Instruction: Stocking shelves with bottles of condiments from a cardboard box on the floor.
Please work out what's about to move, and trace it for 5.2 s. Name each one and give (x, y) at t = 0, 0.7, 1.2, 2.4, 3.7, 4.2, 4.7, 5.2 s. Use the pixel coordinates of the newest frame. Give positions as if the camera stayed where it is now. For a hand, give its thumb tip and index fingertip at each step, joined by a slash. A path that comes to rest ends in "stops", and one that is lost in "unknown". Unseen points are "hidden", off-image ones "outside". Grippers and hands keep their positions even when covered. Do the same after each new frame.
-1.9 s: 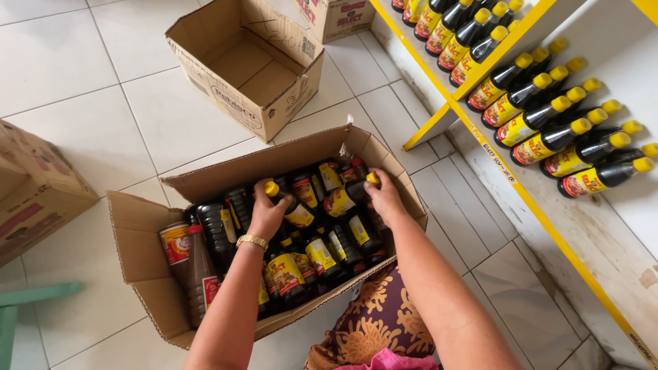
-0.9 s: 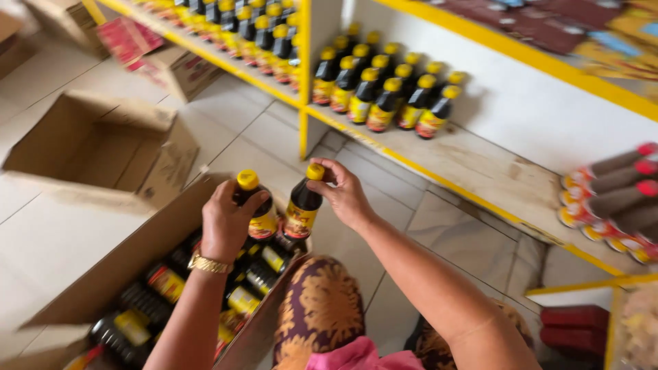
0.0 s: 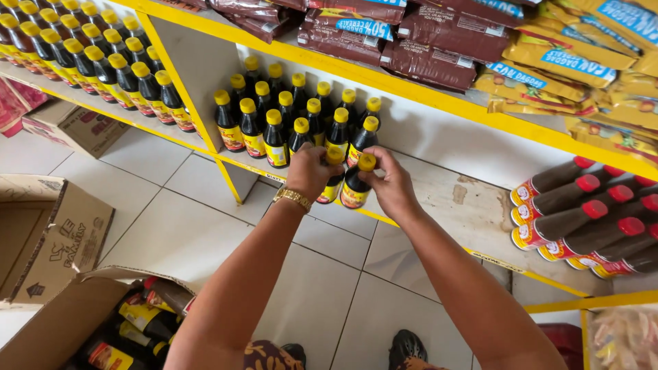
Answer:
yellow-capped soy sauce bottle: (330, 180) (331, 153) stops
yellow-capped soy sauce bottle: (358, 182) (353, 165) (354, 162) stops
left hand: (342, 170)/(331, 158) (336, 153)/(325, 132) (292, 163)/(303, 160) (282, 165)/(284, 161) outside outside outside outside
right hand: (359, 176)/(364, 152) (356, 155)/(357, 131) (354, 190)/(367, 166) (360, 197)/(376, 176) (172, 350)/(165, 342) outside outside outside

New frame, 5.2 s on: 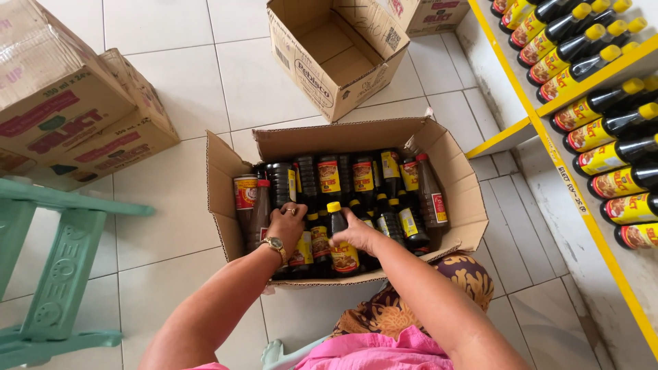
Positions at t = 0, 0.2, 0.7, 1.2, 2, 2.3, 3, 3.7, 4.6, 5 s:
yellow-capped soy sauce bottle: (283, 185) (283, 176) (272, 172) (323, 208) (343, 205) (421, 178) outside outside outside outside
yellow-capped soy sauce bottle: (341, 243) (344, 245) (352, 242) (353, 241) (372, 223) (435, 199) outside outside outside outside
left hand: (289, 232)/(294, 223) (284, 216)/(290, 206) (274, 173)/(258, 165) (330, 195)/(329, 183) (366, 198)/(360, 185) (473, 172)/(462, 158) outside outside outside (548, 245)/(560, 241)
right hand: (336, 248)/(338, 210) (334, 218)/(337, 210) (353, 224)/(356, 211) (358, 226)/(365, 213) (395, 208)/(401, 197) (497, 189)/(496, 175) outside outside outside outside

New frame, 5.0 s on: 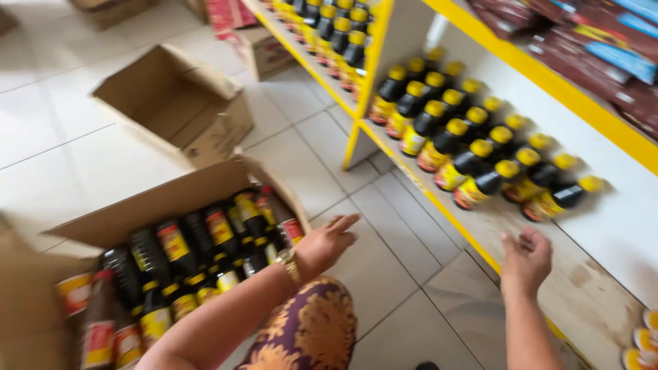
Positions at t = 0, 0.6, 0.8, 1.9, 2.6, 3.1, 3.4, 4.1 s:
yellow-capped soy sauce bottle: hidden (152, 250) (152, 250) (152, 250) (130, 247) (124, 249) (130, 247) (184, 233)
yellow-capped soy sauce bottle: hidden (179, 241) (179, 241) (179, 241) (160, 237) (165, 232) (155, 242) (228, 236)
left hand: (343, 248)/(353, 240) (245, 303)/(242, 310) (254, 305)/(257, 302) (162, 302)/(170, 271) (147, 291)/(147, 267) (123, 253)/(112, 235) (132, 256)/(122, 235) (198, 229)/(183, 206)
right hand: (504, 233)/(525, 230) (218, 266)/(219, 262) (199, 273)/(202, 268) (188, 285)/(179, 275) (180, 263)/(172, 249) (178, 238)/(183, 228) (159, 244)/(157, 228) (241, 225)/(251, 196)

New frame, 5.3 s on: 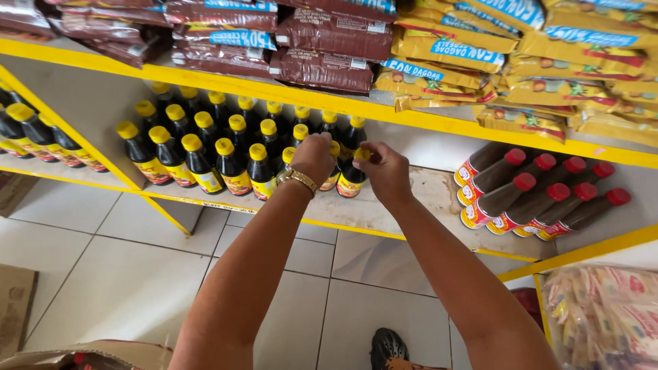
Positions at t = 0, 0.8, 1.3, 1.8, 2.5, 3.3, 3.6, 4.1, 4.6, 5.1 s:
yellow-capped soy sauce bottle: (330, 170) (327, 158) (338, 153) (331, 150) stops
yellow-capped soy sauce bottle: (353, 175) (354, 164) (361, 161) (357, 154) stops
left hand: (333, 156)/(329, 146) (339, 182)/(328, 176) (346, 181)/(340, 180) (245, 319)/(242, 313) outside outside outside outside outside outside
right hand: (354, 162)/(362, 146) (349, 187)/(365, 163) (359, 184)/(371, 166) (253, 306)/(252, 303) outside outside outside outside outside outside

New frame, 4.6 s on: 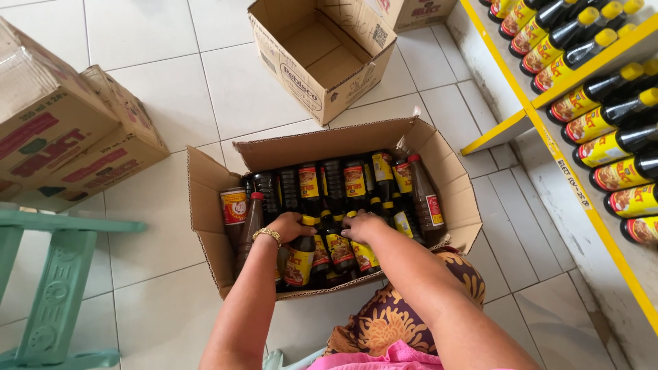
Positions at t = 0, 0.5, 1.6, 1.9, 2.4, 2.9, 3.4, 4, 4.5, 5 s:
yellow-capped soy sauce bottle: (299, 257) (299, 255) (450, 211) (617, 233) outside outside outside outside stops
yellow-capped soy sauce bottle: (363, 249) (363, 242) (477, 216) (604, 249) outside outside outside outside stops
left hand: (316, 231)/(307, 223) (312, 231)/(304, 225) (462, 190)/(451, 180) (626, 216)/(620, 203) outside outside outside (645, 250)/(637, 232) (511, 261)/(516, 260) (252, 205)/(242, 209)
right hand: (344, 233)/(343, 220) (358, 232)/(344, 207) (491, 195)/(494, 181) (639, 232)/(645, 215) outside outside outside outside (594, 279)/(606, 280) (489, 239)/(492, 234)

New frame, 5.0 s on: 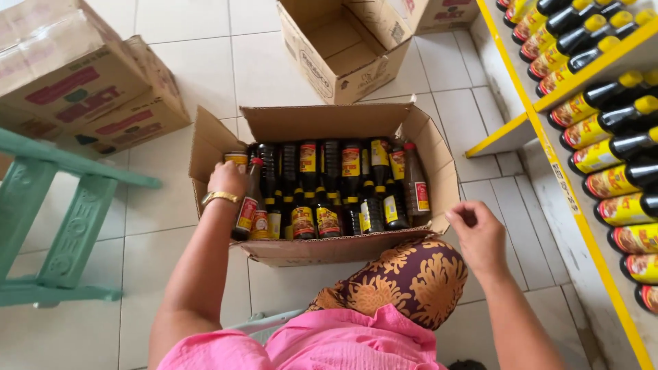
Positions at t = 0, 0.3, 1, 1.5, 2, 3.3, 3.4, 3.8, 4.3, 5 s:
red-capped brown sauce bottle: (248, 202) (246, 203) (257, 194) (258, 177) (345, 183) outside outside outside outside outside
red-capped brown sauce bottle: (415, 183) (415, 183) (409, 162) (401, 169) (427, 193) outside outside outside outside outside
left hand: (244, 166)/(235, 169) (258, 180)/(241, 173) (260, 176)/(251, 167) (268, 173)/(258, 166) (368, 170)/(364, 157) outside outside outside outside outside
right hand: (448, 215)/(452, 211) (426, 179)/(428, 178) (409, 157)/(416, 150) (402, 165)/(409, 150) (427, 174)/(443, 166) outside outside outside outside unknown

